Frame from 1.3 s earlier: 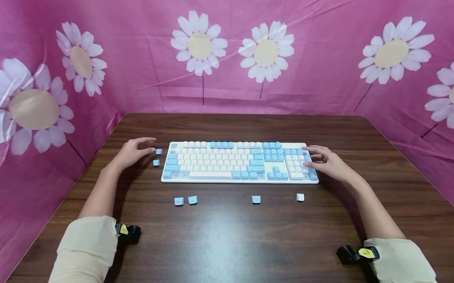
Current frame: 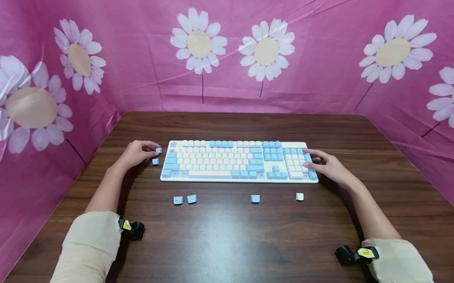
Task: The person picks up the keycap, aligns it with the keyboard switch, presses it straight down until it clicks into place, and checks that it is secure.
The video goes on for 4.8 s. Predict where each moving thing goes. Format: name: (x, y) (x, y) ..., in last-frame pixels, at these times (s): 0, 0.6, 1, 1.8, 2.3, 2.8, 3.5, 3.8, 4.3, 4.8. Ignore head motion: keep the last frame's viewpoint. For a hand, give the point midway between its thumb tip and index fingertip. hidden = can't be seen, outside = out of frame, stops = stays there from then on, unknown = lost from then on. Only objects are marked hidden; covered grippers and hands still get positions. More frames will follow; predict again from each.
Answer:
light blue keycap: (159, 150) (159, 149) (160, 146) (164, 141) (166, 140) (170, 140) stops
left hand: (161, 150) (162, 149) (163, 145) (167, 141) (169, 140) (172, 140) (175, 142) stops

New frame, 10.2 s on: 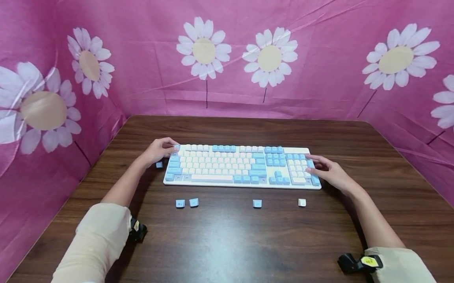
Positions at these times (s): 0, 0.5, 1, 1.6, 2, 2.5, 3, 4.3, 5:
light blue keycap: (159, 165) (159, 165) (159, 165) (159, 165) (159, 164) (159, 164) (159, 163) (161, 158) (164, 154)
left hand: (181, 148) (179, 147) (171, 148) (161, 163) (161, 165) (161, 165) (161, 164) (164, 158) (166, 154)

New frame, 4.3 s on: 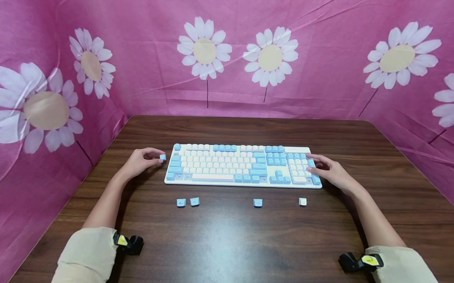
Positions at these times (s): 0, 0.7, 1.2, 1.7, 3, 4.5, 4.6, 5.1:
light blue keycap: (162, 157) (165, 154) (169, 151) (171, 150) (175, 151) stops
left hand: (165, 157) (167, 153) (171, 151) (173, 150) (178, 151) stops

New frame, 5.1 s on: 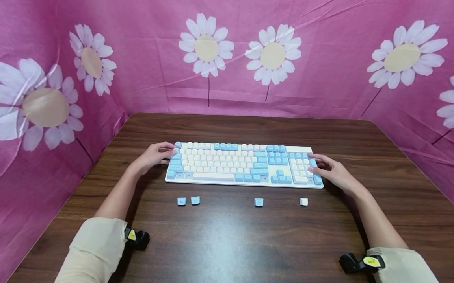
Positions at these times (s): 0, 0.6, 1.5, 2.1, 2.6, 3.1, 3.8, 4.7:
left hand: (179, 150) (179, 150) (179, 151) (179, 150) (178, 152) (178, 152) (176, 148) (175, 169)

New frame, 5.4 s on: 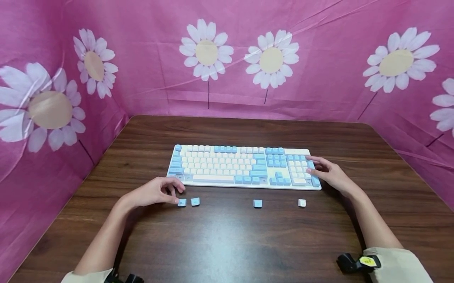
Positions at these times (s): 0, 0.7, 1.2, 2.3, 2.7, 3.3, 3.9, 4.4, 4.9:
light blue keycap: (182, 203) (182, 202) (182, 202) (182, 184) (180, 179) (178, 173) stops
left hand: (184, 198) (185, 205) (185, 205) (184, 186) (183, 181) (180, 174) (179, 173) (180, 175) (181, 176)

